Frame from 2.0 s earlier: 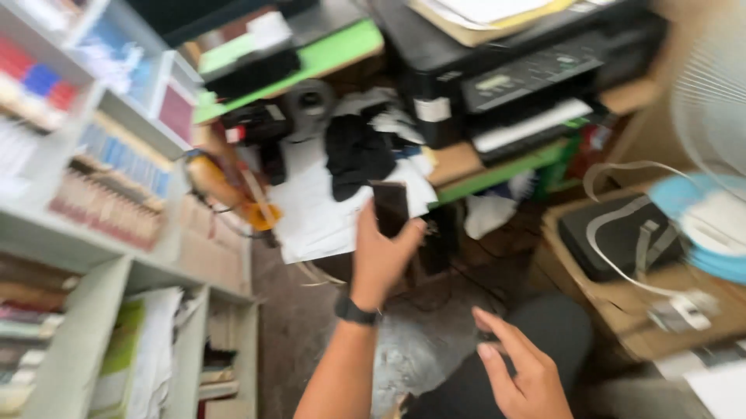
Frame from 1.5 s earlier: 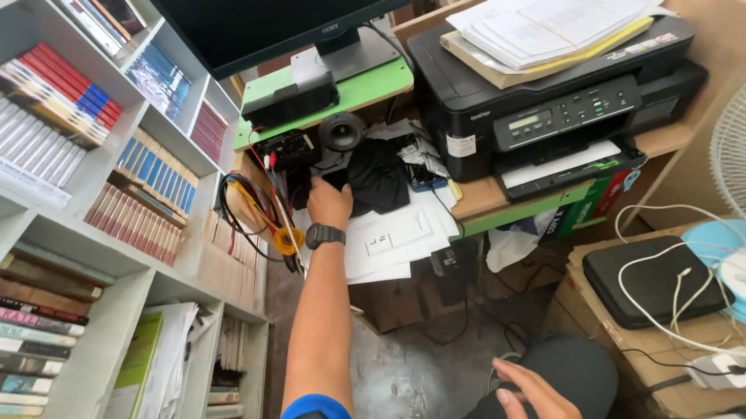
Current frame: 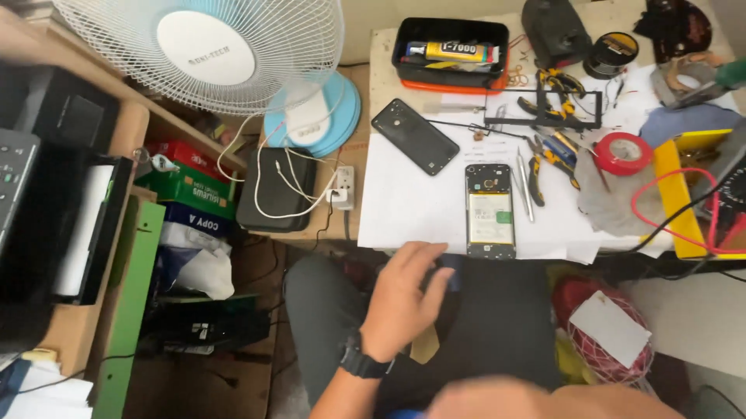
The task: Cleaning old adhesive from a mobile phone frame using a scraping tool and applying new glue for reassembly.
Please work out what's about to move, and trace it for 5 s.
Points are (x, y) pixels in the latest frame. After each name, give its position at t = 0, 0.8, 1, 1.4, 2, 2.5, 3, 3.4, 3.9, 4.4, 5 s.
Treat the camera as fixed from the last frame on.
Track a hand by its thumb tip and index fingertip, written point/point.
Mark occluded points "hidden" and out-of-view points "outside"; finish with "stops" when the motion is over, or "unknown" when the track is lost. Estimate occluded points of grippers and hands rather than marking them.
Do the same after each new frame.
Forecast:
black smartphone without back cover: (490, 212) (490, 212) (490, 212) (489, 208) (508, 203) (514, 198) (416, 238) (416, 270) (406, 266) stops
left hand: (447, 269)/(448, 246) (437, 201)/(441, 191) (437, 200)/(441, 191) (437, 202)/(442, 192) (439, 204)/(441, 193) (446, 206)/(443, 192) (419, 257)/(413, 208) (413, 296)/(411, 231) (413, 297)/(391, 226) (418, 299)/(394, 226) (419, 300)/(393, 226)
right hand: (437, 418)/outside (512, 222)/(507, 211) (465, 246)/(483, 214) (466, 247)/(484, 215) (507, 239)/(515, 214) (548, 228)/(545, 207) (429, 300)/(425, 262) (426, 266)/(423, 266) (424, 275)/(420, 273) stops

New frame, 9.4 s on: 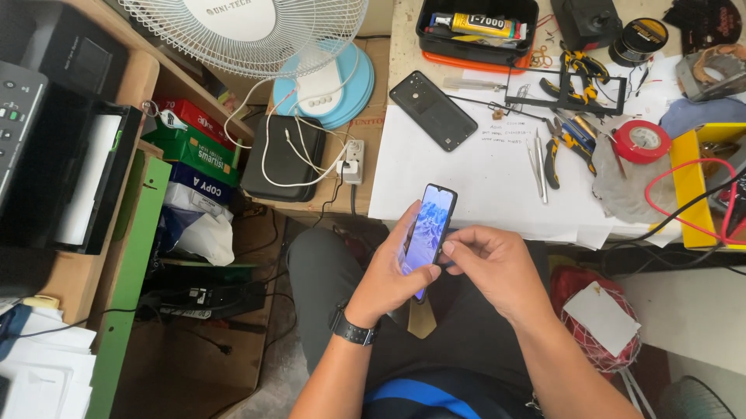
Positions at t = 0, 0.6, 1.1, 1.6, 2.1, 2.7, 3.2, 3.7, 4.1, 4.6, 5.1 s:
black smartphone without back cover: (428, 237) (439, 223) (460, 189) (459, 178) (456, 180) (457, 184) (452, 183) (448, 187) (450, 169) stops
left hand: (433, 269)/(415, 200) (447, 272)/(429, 195) (440, 211)/(462, 168) (443, 209)/(465, 160) (443, 217)/(458, 168) (446, 220)/(456, 171) (449, 231)/(449, 194) (428, 225)/(430, 183) (423, 181)/(428, 172) (422, 171)/(427, 168) (423, 179)/(430, 172)
right hand: (446, 245)/(441, 244) (461, 235)/(451, 234) (525, 198)/(529, 173) (517, 194)/(516, 176) (525, 189)/(523, 178) (537, 195)/(534, 184) (539, 213)/(535, 204) (509, 215)/(501, 205) (499, 204)/(494, 183) (484, 195)/(477, 167) (482, 196)/(476, 169)

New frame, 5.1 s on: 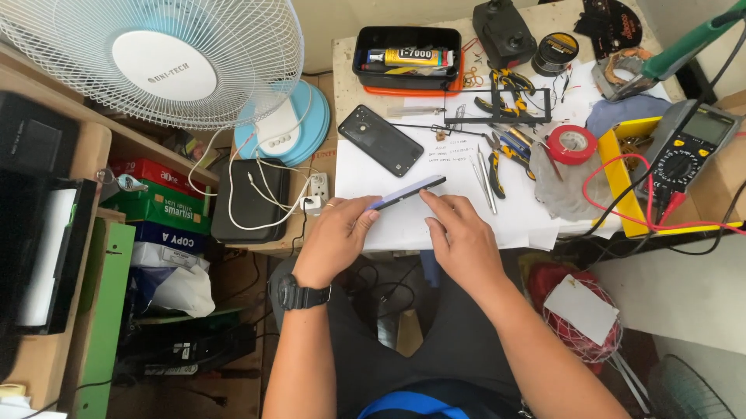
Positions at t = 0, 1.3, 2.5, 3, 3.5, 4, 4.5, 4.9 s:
yellow T-7000 glue tube: (410, 57) (410, 57) (410, 57) (410, 57) (410, 57) (410, 57) (401, 56) (425, 127)
left hand: (374, 210)/(381, 202) (422, 244)/(420, 221) (468, 286)/(474, 252) (469, 286)/(473, 251) (469, 285)/(472, 251) (466, 291)/(470, 267) (407, 290)/(402, 268) (355, 240)/(350, 215)
right hand: (433, 218)/(423, 193) (480, 217)/(476, 202) (488, 214)/(483, 204) (488, 214)/(483, 203) (487, 215)/(483, 204) (462, 153)/(455, 140) (404, 61)/(398, 43) (416, 138)/(411, 109)

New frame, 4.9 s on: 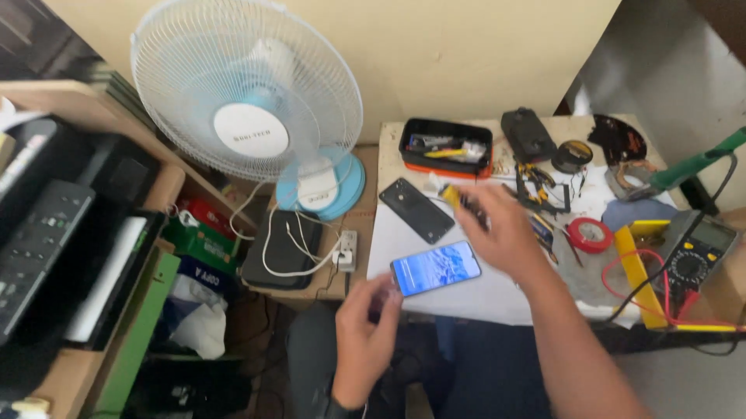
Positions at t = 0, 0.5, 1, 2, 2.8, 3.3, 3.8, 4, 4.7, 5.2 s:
black smartphone without back cover: (435, 268) (435, 268) (435, 268) (435, 268) (437, 271) (443, 273) (469, 309) (476, 316) stops
yellow T-7000 glue tube: (466, 205) (511, 334) (530, 322) (557, 288) (554, 295) (560, 283) (572, 291) (570, 289) (560, 285) (558, 284)
left hand: (399, 296)/(397, 273) (474, 314)/(475, 308) (494, 291)/(496, 289) (477, 230)/(478, 227) (421, 300)/(424, 254) (441, 305)/(415, 258) (487, 337)/(478, 307) (499, 348)/(476, 313) (510, 348)/(481, 317) (510, 345)/(480, 315)
right hand: (459, 213)/(456, 189) (495, 336)/(480, 310) (510, 327)/(508, 294) (551, 301)/(563, 267) (570, 291)/(572, 287) (570, 285)/(564, 279) (585, 297)/(568, 269) (578, 294)/(562, 267) (564, 287)/(552, 264) (558, 286)/(548, 262)

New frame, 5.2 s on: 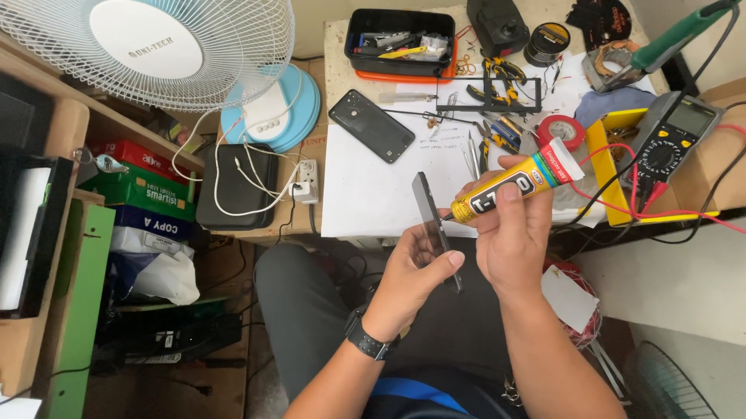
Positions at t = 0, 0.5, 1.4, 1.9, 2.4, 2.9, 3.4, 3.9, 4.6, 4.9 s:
black smartphone without back cover: (437, 230) (437, 229) (436, 230) (436, 231) (435, 231) (436, 231) (437, 231) (433, 228) (422, 229) (404, 228)
yellow T-7000 glue tube: (512, 185) (512, 185) (510, 185) (509, 184) (508, 184) (509, 185) (508, 185) (551, 162) (537, 169) (472, 195)
left hand: (464, 256)/(439, 229) (467, 254)/(441, 228) (468, 254)/(441, 226) (466, 254)/(439, 226) (465, 254)/(438, 226) (463, 256)/(438, 228) (468, 255)/(443, 227) (458, 251)/(437, 229) (422, 260)/(443, 218) (407, 266)/(428, 211)
right hand: (512, 187)/(503, 162) (516, 185)/(505, 160) (513, 184)/(502, 160) (513, 183)/(503, 160) (513, 183)/(502, 161) (513, 184)/(503, 161) (515, 183)/(502, 160) (576, 164)/(553, 140) (560, 172)/(547, 167) (478, 214)/(484, 198)

